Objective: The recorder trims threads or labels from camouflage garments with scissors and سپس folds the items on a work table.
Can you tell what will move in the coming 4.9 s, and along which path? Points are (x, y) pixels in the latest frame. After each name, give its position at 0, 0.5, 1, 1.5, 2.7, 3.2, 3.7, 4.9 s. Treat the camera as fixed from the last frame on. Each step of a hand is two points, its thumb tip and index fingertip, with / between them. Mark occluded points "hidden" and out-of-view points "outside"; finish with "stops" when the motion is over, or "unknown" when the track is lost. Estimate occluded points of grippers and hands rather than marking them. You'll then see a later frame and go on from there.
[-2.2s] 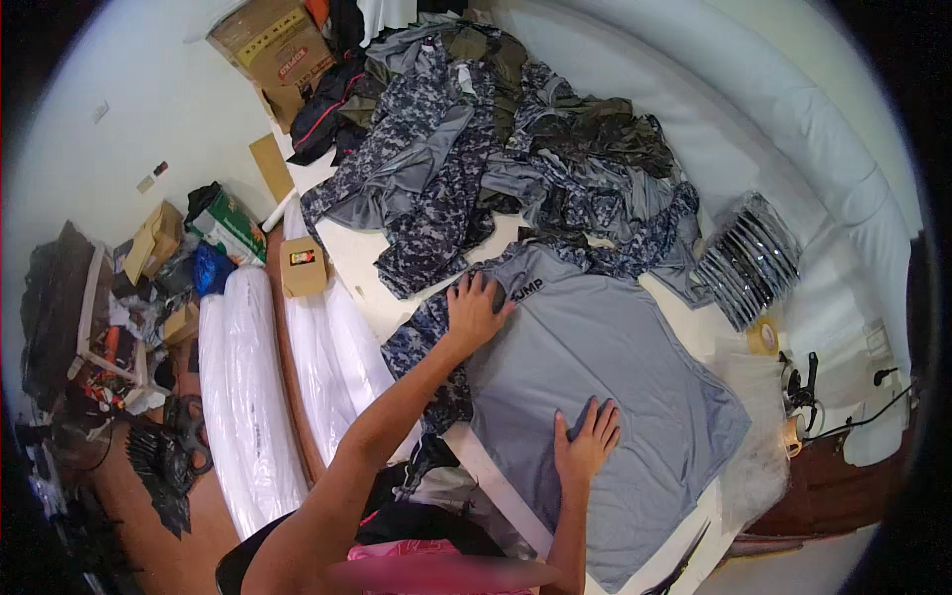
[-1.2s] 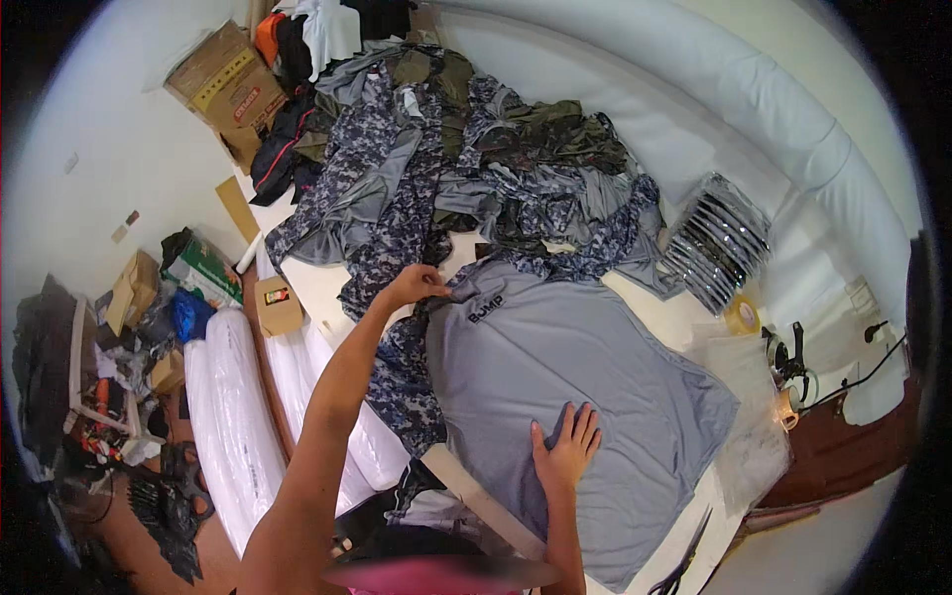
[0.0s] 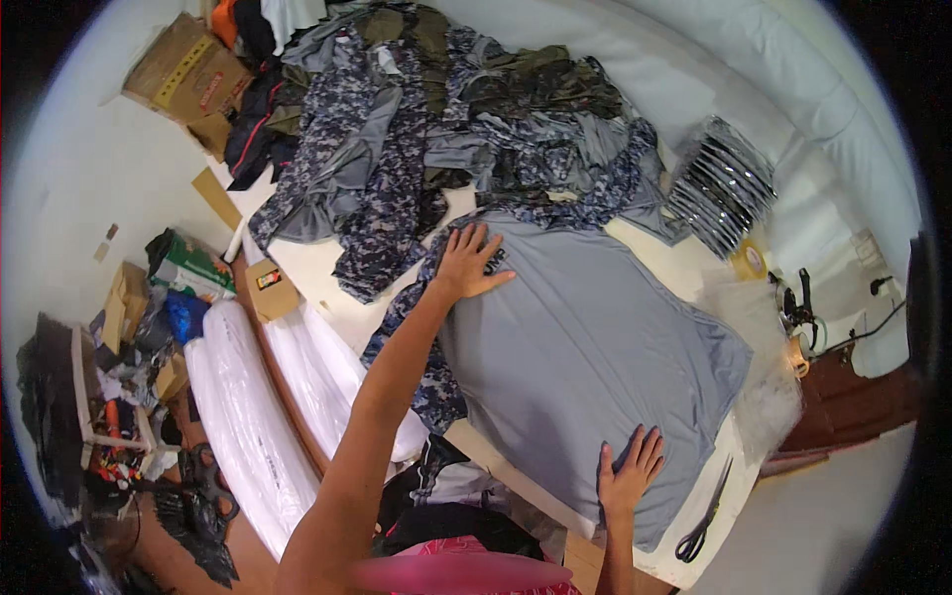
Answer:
gray shirt with blue camouflage sleeves: (573, 345) (576, 344) (569, 340) (556, 355) (574, 366) (620, 358) (598, 340) (593, 320)
left hand: (510, 274)/(498, 236) (517, 319)/(520, 283) (564, 418)/(568, 382) (419, 377)/(409, 349) (380, 347)/(399, 324) (495, 201)/(510, 211) (457, 402)/(442, 398) (422, 273)/(419, 282)
right hand: (605, 448)/(643, 427) (621, 384)/(656, 367) (572, 395)/(602, 371) (578, 398)/(604, 375) (580, 498)/(587, 474) (711, 447)/(725, 434) (551, 437)/(566, 412) (622, 462)/(661, 446)

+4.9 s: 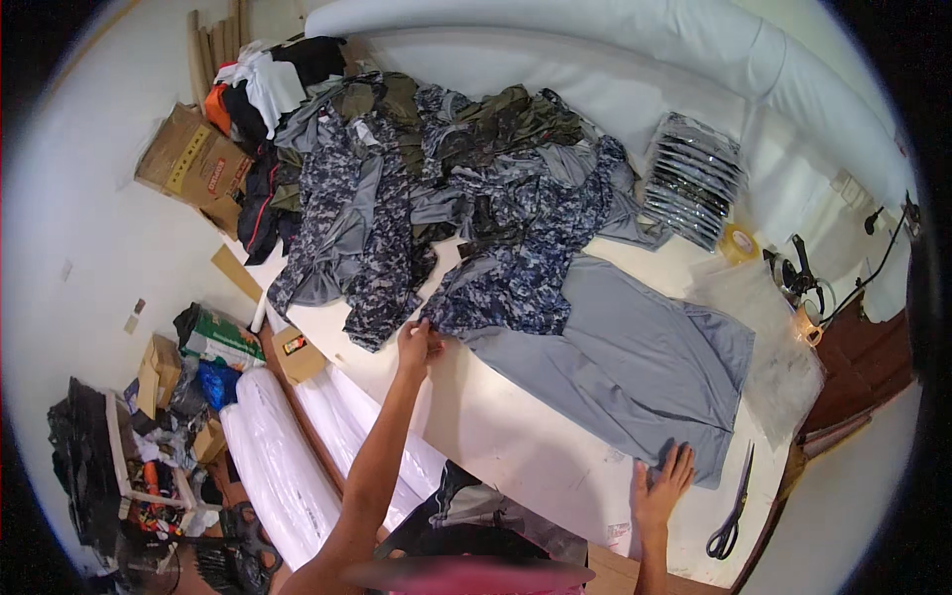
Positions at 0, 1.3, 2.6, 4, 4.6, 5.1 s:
gray shirt with blue camouflage sleeves: (588, 335) (573, 360) (567, 358) (522, 354) (538, 360) (555, 358)
left hand: (428, 317)/(427, 325) (407, 345)/(399, 341) (421, 312)/(418, 298) (430, 378)/(430, 379) (419, 379)/(412, 379) (419, 371)/(411, 373)
right hand: (639, 467)/(677, 445) (701, 476)/(706, 448) (693, 408)/(703, 393) (500, 424)/(507, 401) (515, 442)/(523, 410) (607, 424)/(628, 396)

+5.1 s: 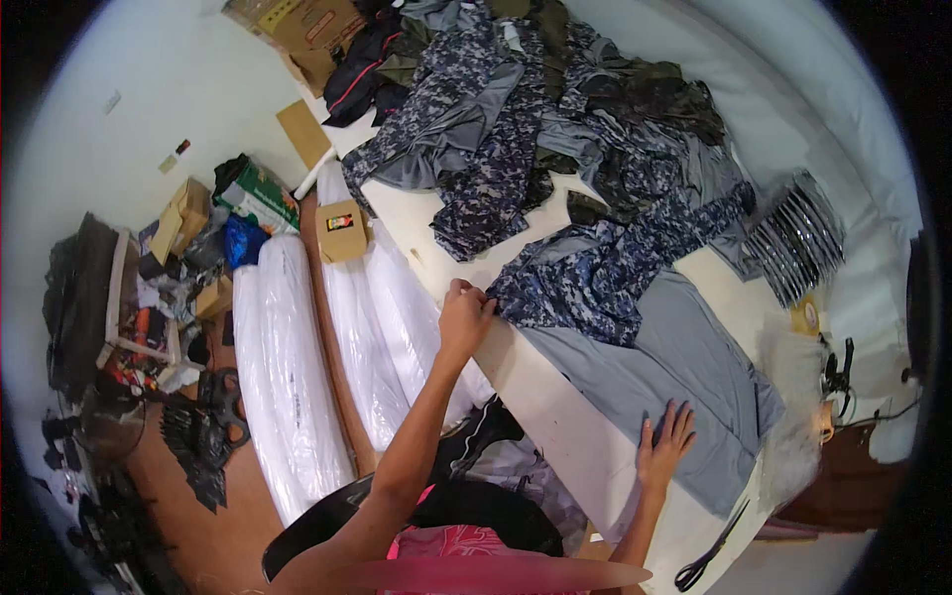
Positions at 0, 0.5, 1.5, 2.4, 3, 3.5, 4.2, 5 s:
gray shirt with blue camouflage sleeves: (632, 339) (632, 343) (629, 342) (622, 336) (605, 325) (604, 327) (630, 341) (625, 344)
left hand: (490, 299)/(479, 298) (476, 305)/(472, 304) (480, 279)/(475, 292) (464, 307)/(457, 304) (494, 308)/(487, 303) (493, 310)/(481, 312) (554, 343)/(547, 300) (540, 342)/(535, 302)
right hand: (648, 422)/(675, 403) (682, 454)/(710, 443) (564, 395)/(592, 363) (542, 364)/(561, 334) (519, 293)/(509, 283) (534, 286)/(535, 277) (600, 389)/(622, 359) (629, 308)/(622, 293)

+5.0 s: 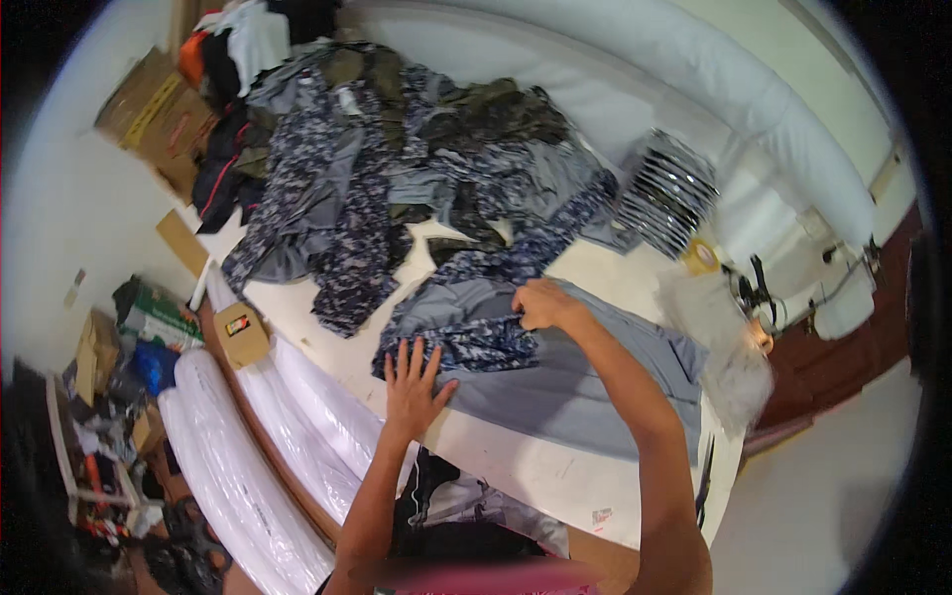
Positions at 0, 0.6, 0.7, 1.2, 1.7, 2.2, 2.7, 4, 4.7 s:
gray shirt with blue camouflage sleeves: (533, 357) (551, 356) (556, 362) (562, 367) (574, 368) (571, 378) (572, 376) (549, 390) (561, 398)
left hand: (454, 383)/(436, 349) (450, 380)/(437, 345) (447, 379)/(433, 345) (445, 378)/(426, 346) (438, 357)/(439, 333) (439, 372)/(444, 361) (503, 403)/(505, 364) (500, 290)/(494, 271) (472, 257)/(464, 262)
right hand: (527, 324)/(515, 313) (594, 268)/(596, 263) (619, 272)/(619, 273) (673, 426)/(673, 421) (686, 403)/(693, 401) (685, 436)/(688, 430) (618, 409)/(646, 390) (672, 376)/(675, 357) (695, 393)/(699, 384)

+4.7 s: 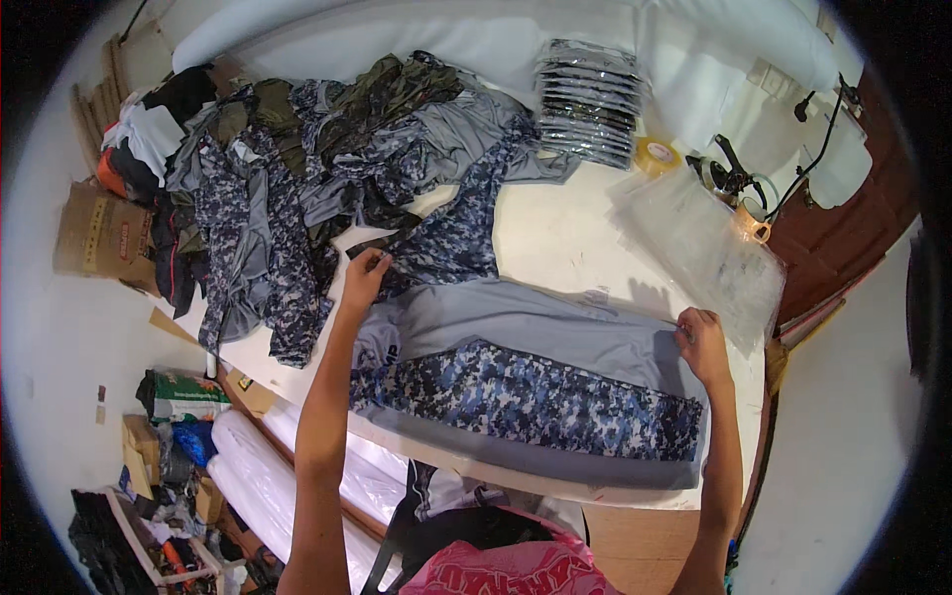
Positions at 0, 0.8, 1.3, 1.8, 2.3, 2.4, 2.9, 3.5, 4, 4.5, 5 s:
gray shirt with blue camouflage sleeves: (513, 379) (532, 416) (536, 417) (503, 407) (475, 387) (467, 383) (475, 393) (440, 427) (454, 426) (501, 410) (524, 418)
left hand: (389, 256)/(385, 263) (476, 383)/(494, 368) (471, 407)/(478, 395) (504, 408)/(497, 373) (398, 345)/(387, 324) (401, 355)/(386, 333) (407, 352)/(388, 331) (378, 360)/(371, 345) (363, 371)/(363, 361) (370, 360)/(365, 346) (566, 463)/(563, 442)
right hand: (683, 335)/(684, 325) (669, 430)/(676, 415) (671, 463)/(680, 450) (569, 412)/(603, 381) (483, 289)/(472, 264) (459, 296)/(436, 269) (516, 313)/(518, 301) (471, 526)/(425, 504) (521, 528)/(483, 514) (646, 438)/(639, 399) (650, 428)/(651, 414)

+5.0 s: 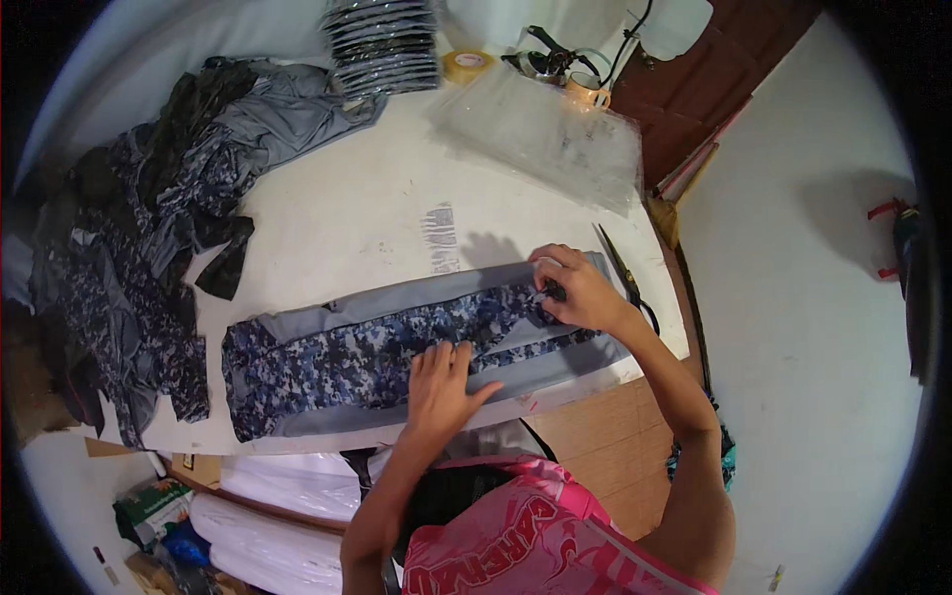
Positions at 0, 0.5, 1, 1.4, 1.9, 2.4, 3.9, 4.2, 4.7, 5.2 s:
gray shirt with blue camouflage sleeves: (416, 350) (445, 342) (436, 338) (432, 336) (435, 337) (430, 341) (444, 335) (433, 341) (405, 346) (402, 351)
left hand: (485, 373)/(469, 354) (420, 358)/(414, 353) (417, 363)/(408, 352) (395, 354)/(390, 348) (390, 346)/(386, 337) (381, 343)/(376, 329) (394, 391)/(393, 378) (382, 400)/(379, 356) (351, 410)/(346, 367) (333, 394)/(320, 351)
right hand: (550, 296)/(542, 281) (588, 275)/(586, 267) (535, 275)/(542, 268) (582, 250)/(580, 240) (575, 285)/(568, 285) (547, 254)/(541, 248) (609, 240)/(604, 262) (582, 270)/(591, 265) (570, 275)/(588, 261) (609, 267)/(614, 259)

